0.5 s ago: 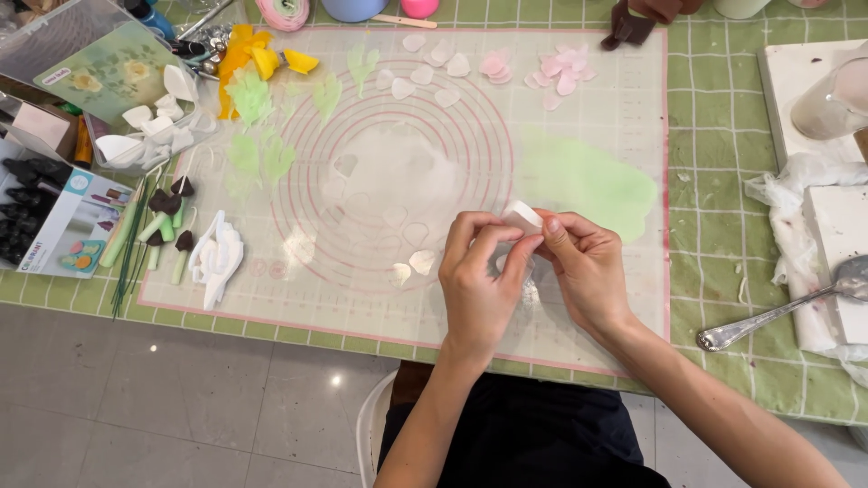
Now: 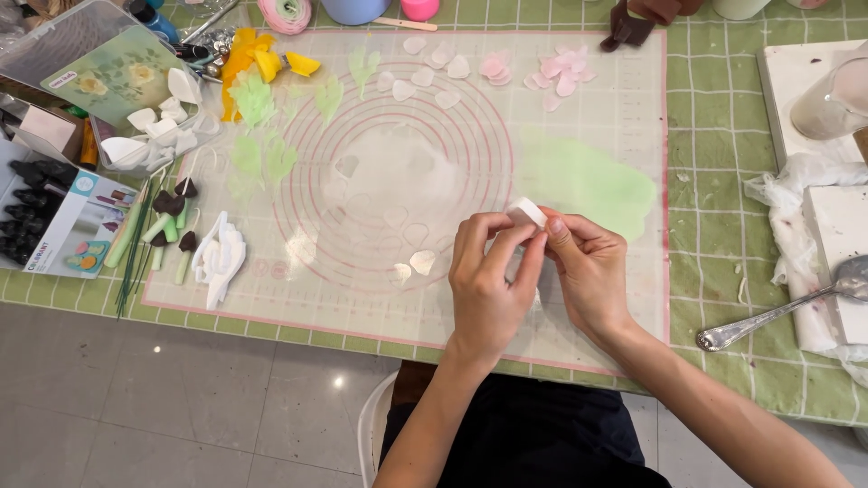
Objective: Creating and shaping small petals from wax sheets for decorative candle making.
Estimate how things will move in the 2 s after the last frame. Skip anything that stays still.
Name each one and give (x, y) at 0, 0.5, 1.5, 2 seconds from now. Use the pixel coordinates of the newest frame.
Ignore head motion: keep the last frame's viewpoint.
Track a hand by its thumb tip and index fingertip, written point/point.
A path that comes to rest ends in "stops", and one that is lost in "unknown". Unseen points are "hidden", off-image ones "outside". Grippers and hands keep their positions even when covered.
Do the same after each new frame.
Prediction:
white petal mold: (528, 213) (532, 212) (552, 200) (557, 199)
thin white wax petal: hidden (524, 218) (447, 111) hidden
left hand: (540, 238)/(528, 227) (537, 234)/(530, 228) (451, 114)/(447, 113) (478, 117)/(477, 112)
right hand: (556, 223)/(538, 213) (560, 223)/(545, 211) (583, 205)/(561, 195) (576, 208)/(572, 199)

